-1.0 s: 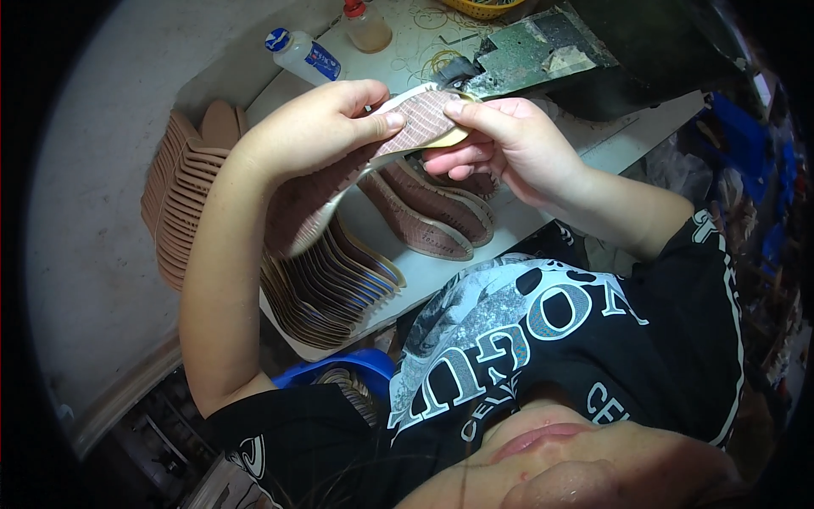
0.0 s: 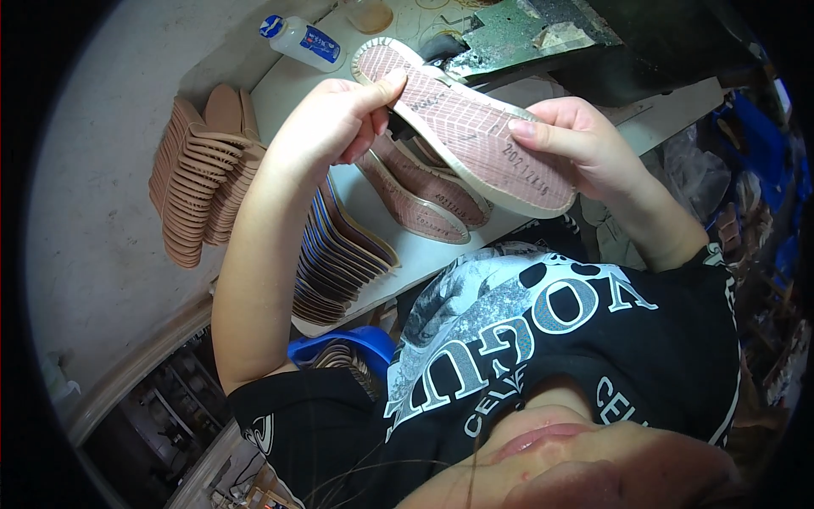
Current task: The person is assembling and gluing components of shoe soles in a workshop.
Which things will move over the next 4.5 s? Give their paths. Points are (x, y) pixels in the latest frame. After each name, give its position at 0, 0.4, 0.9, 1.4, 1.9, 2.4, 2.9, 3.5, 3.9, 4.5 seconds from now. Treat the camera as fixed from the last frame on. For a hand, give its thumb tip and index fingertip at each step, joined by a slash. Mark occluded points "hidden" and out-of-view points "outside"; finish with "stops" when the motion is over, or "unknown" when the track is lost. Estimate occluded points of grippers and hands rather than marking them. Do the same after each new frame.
pink insole with cream edging: (464, 130) (377, 183) (393, 258) (384, 218) (391, 209) stops
pink insole with yellow edging: (354, 229) (354, 229) (354, 229) (354, 229) (335, 224) (360, 280) (389, 220) (416, 119) (400, 102) (352, 97)
left hand: (405, 72)/(379, 128) (331, 106)/(362, 109) (363, 187)/(405, 192) (332, 187)/(337, 174) (344, 219)/(325, 196) (343, 202)/(360, 168) (397, 164)/(381, 143) (390, 41)/(385, 47) (364, 23)/(321, 31) (394, 79)/(372, 77)
right hand: (517, 129)/(498, 146) (400, 253)/(431, 254) (368, 234)/(395, 244) (402, 253)/(372, 189) (385, 231)/(396, 220) (449, 207)/(416, 240) (424, 192)/(438, 196) (474, 155)/(445, 144) (441, 145)/(425, 155) (416, 97)/(397, 115)

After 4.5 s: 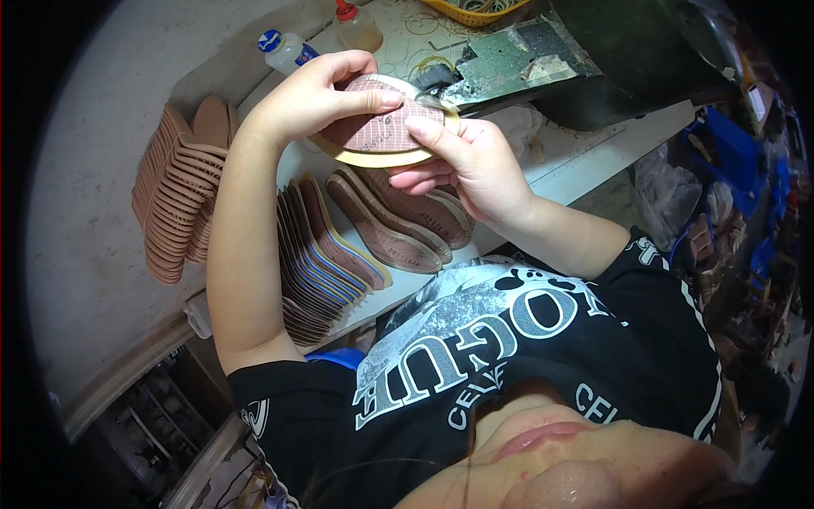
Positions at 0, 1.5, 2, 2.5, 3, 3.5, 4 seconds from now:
pink insole with yellow edging: (369, 121) (480, 242) (466, 196) (426, 112) (365, 71) (363, 115) (392, 217)
left hand: (395, 102)/(371, 98) (413, 142)/(388, 167) (380, 94)/(363, 129) (366, 55)/(344, 26) (384, 108)/(371, 81) (380, 122)/(362, 132) (394, 131)/(387, 146)
right hand: (420, 123)/(396, 138) (433, 136)/(431, 148) (455, 224)/(441, 223) (417, 143)/(400, 160) (417, 118)/(396, 148) (417, 103)/(397, 145) (412, 101)/(398, 143)

